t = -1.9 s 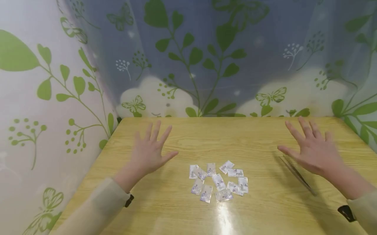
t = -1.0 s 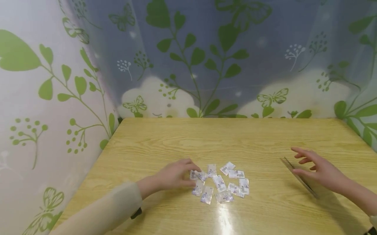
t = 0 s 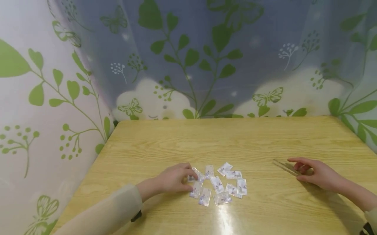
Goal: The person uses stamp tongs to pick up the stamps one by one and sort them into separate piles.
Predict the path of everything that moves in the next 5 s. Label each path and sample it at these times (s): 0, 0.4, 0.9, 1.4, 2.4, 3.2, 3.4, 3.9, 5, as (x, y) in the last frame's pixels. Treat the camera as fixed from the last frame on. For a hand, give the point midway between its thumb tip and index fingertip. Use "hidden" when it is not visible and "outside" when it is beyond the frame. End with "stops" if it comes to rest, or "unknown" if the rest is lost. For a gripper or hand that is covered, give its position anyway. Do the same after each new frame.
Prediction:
metal stamp tongs: (290, 169) (289, 169) (285, 167) (272, 151) (221, 155) (209, 166) (208, 166) (208, 167) (210, 142)
small white and purple stamp: (199, 176) (199, 176) (199, 176) (199, 176) (199, 176) (199, 176) (199, 176) (200, 176) (198, 147)
left hand: (196, 182) (195, 181) (195, 182) (196, 182) (195, 182) (195, 181) (195, 182) (195, 181) (190, 172)
right hand: (285, 166) (286, 168) (283, 167) (269, 152) (220, 155) (209, 164) (209, 165) (210, 165) (212, 142)

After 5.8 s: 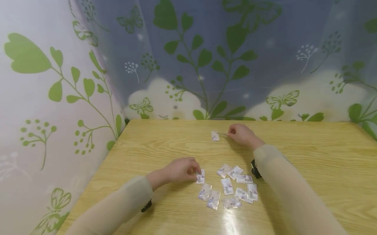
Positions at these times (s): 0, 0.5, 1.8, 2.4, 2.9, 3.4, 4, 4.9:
metal stamp tongs: (227, 134) (230, 133) (233, 132) (234, 132) (236, 132) (233, 147) (220, 166) (215, 168)
right hand: (226, 134) (229, 133) (232, 133) (233, 131) (236, 132) (232, 147) (221, 163) (216, 166)

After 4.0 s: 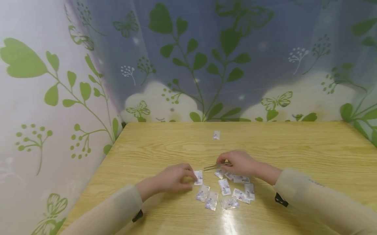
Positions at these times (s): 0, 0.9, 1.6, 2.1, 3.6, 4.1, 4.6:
metal stamp tongs: (217, 166) (212, 169) (239, 135) (278, 130) (279, 132) (281, 131) (281, 127)
small white and purple stamp: (198, 178) (198, 177) (221, 139) (260, 134) (265, 137) stops
left hand: (194, 181) (194, 181) (202, 190) stops
right hand: (218, 164) (213, 167) (238, 136) (275, 130) (276, 131) (278, 130) (276, 127)

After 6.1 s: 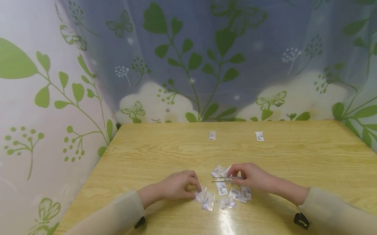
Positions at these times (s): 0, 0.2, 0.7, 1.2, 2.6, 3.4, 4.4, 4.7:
metal stamp tongs: (227, 180) (225, 183) (221, 187) (218, 186) (250, 151) (234, 136) (227, 134) (234, 134)
small white and purple stamp: (200, 195) (200, 195) (200, 195) (201, 195) (230, 158) (221, 145) (215, 141) (216, 142)
left hand: (198, 191) (198, 191) (198, 191) (198, 191) (213, 168) stops
right hand: (227, 176) (224, 180) (221, 184) (219, 183) (249, 150) (234, 135) (228, 131) (234, 131)

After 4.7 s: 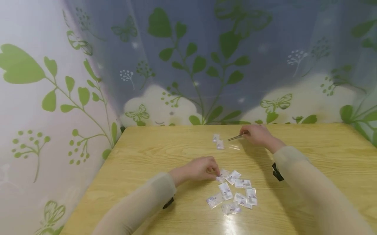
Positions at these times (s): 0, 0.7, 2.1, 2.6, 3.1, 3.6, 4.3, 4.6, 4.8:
metal stamp tongs: (238, 137) (250, 148) (241, 172) (239, 171) (235, 168) (242, 157) (243, 135) (238, 134) (237, 135)
small white and purple stamp: (223, 176) (223, 176) (223, 176) (223, 176) (223, 174) (226, 161) (228, 139) (224, 139) (224, 140)
left hand: (217, 174) (217, 174) (217, 174) (217, 175) (217, 174) (217, 178) (220, 183) stops
right hand: (238, 134) (250, 147) (240, 170) (239, 168) (237, 165) (242, 155) (244, 135) (238, 133) (236, 134)

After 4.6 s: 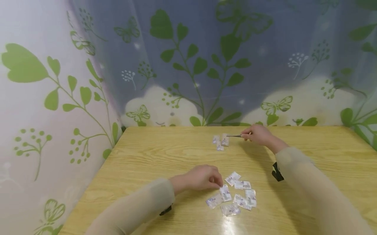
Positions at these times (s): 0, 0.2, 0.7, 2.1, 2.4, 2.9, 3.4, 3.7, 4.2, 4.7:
metal stamp tongs: (239, 136) (237, 136) (236, 138) (251, 161) (248, 177) (242, 182) (240, 183) (241, 185) (243, 183) (254, 174)
small white and purple stamp: (226, 193) (226, 193) (226, 193) (226, 193) (226, 193) (226, 193) (226, 193) (226, 193) (230, 191) (237, 181)
right hand: (238, 135) (236, 135) (236, 137) (251, 160) (247, 174) (241, 179) (240, 180) (240, 182) (243, 180) (253, 171)

